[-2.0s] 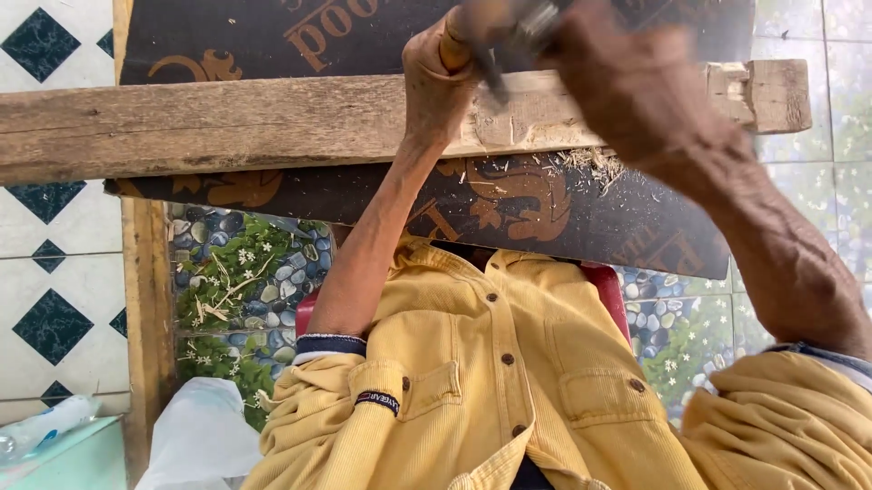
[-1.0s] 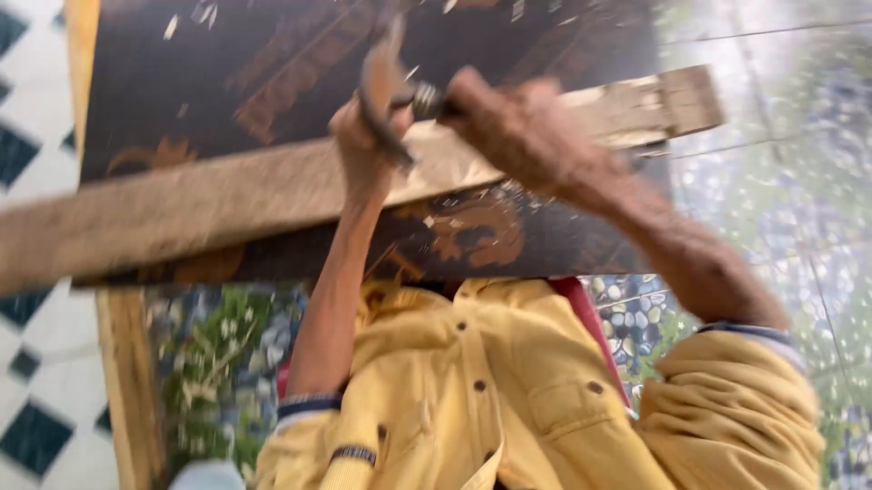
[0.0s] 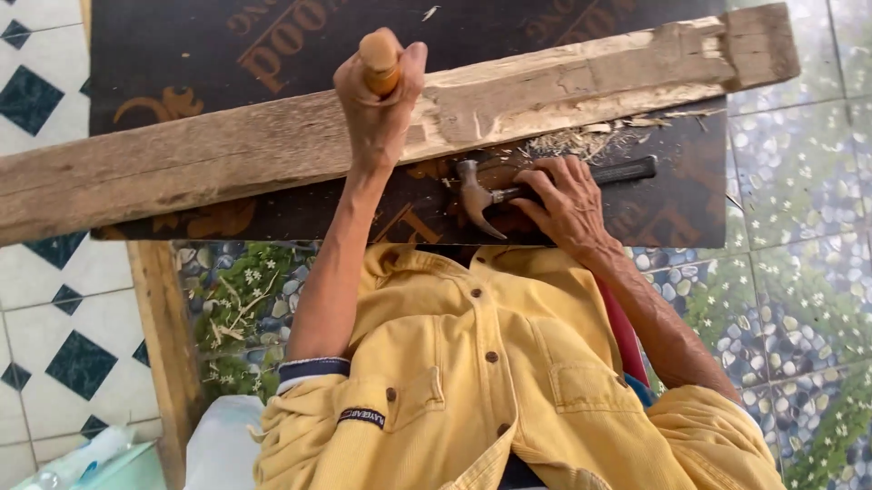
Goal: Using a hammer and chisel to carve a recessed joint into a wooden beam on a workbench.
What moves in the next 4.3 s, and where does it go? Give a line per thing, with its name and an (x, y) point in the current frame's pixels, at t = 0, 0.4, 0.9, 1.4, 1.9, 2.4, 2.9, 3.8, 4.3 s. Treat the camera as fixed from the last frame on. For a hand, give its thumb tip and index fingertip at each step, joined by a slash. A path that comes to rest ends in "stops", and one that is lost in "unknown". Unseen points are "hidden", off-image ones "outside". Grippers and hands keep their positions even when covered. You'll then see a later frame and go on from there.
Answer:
claw hammer with black grip: (518, 192) (518, 197) (516, 195) (517, 195) (527, 200) (693, 4) (695, 2) outside (552, 90)
chisel with wooden handle: (381, 76) (348, 74) (341, 75) (345, 79) (368, 77) (395, 72) (402, 72) (395, 68) (369, 63)
left hand: (420, 57)/(412, 65) (390, 51)/(381, 72) (383, 62)/(375, 83) (387, 70)/(370, 87) (408, 68)/(394, 61) (435, 54)/(415, 76) (438, 55)/(427, 63) (428, 51)/(418, 66) (405, 44)/(395, 68)
right hand: (512, 199)/(520, 175) (512, 202)/(523, 179) (513, 201)/(524, 181) (513, 202)/(524, 181) (541, 206)/(556, 189) (721, 24)/(704, 41) outside/(716, 16) outside/(681, 49) (558, 108)/(571, 119)

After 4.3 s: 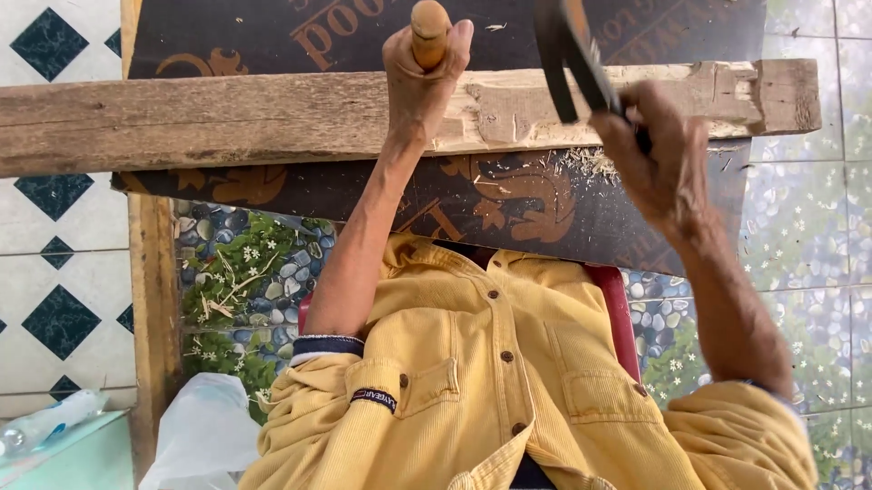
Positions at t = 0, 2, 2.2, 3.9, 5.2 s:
claw hammer with black grip: (606, 98) hidden (600, 3) (532, 34) (552, 222)
chisel with wooden handle: (428, 46) (446, 42) (456, 49) (439, 39) (383, 69)
left hand: (468, 32)/(452, 55) (485, 32)/(467, 49) (490, 34)/(476, 45) (471, 28)/(464, 35) (384, 35)/(385, 43)

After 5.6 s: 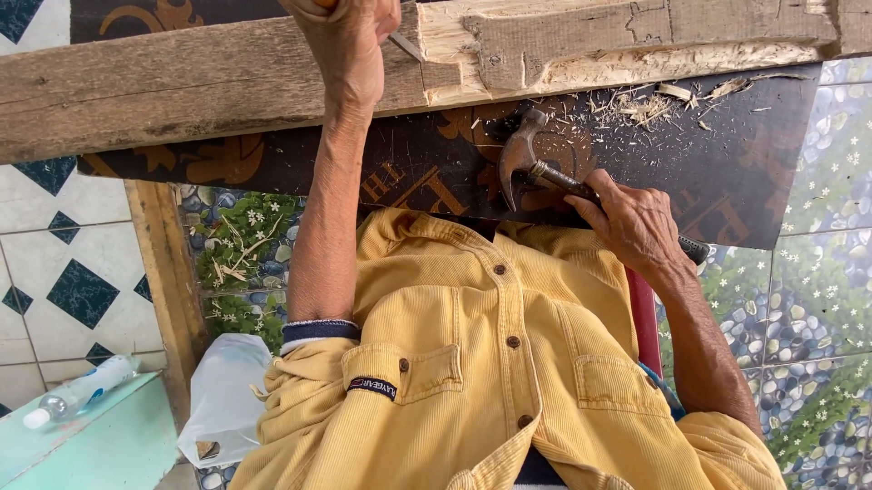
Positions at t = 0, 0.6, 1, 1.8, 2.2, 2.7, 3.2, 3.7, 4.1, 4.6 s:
claw hammer with black grip: (563, 181) (624, 109) outside (770, 6) outside (768, 3) (596, 101) (584, 178) (577, 180) (575, 180)
chisel with wooden handle: (357, 16) outside outside outside outside outside (350, 6) (310, 5) outside outside
left hand: outside outside outside outside outside outside outside outside/(307, 23) outside/(329, 14) outside/(334, 11)
right hand: (573, 202)/(595, 195) (644, 139)/(656, 145) outside outside outside outside (611, 129)/(622, 148) (594, 204)/(613, 203) (586, 205)/(613, 206) (587, 206)/(611, 204)

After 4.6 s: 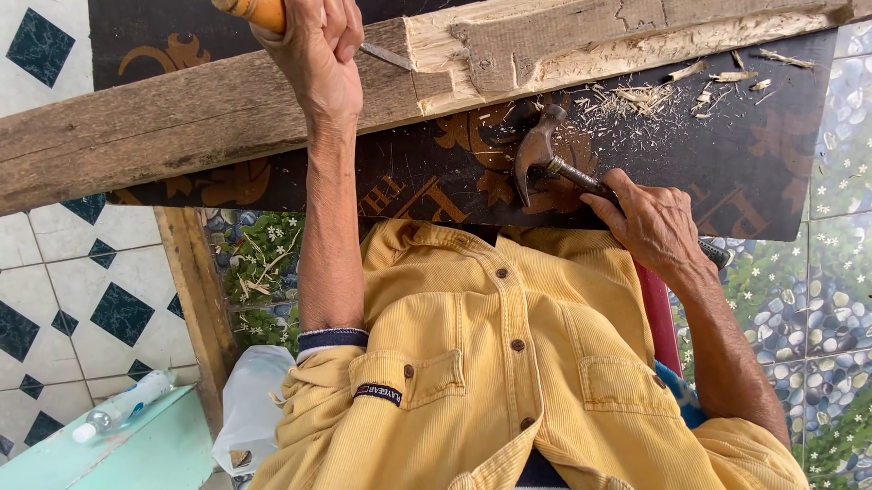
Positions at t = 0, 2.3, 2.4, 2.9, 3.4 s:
claw hammer with black grip: (576, 177) outside outside (592, 163) (577, 174)
chisel with wooden handle: (311, 26) outside outside (291, 56) (314, 58)
left hand: outside/(319, 35) outside outside (268, 8)/(282, 54) (329, 34)/(339, 63)
right hand: (589, 202)/(615, 199) outside (540, 2)/outside (604, 192)/(622, 194) (592, 199)/(612, 198)

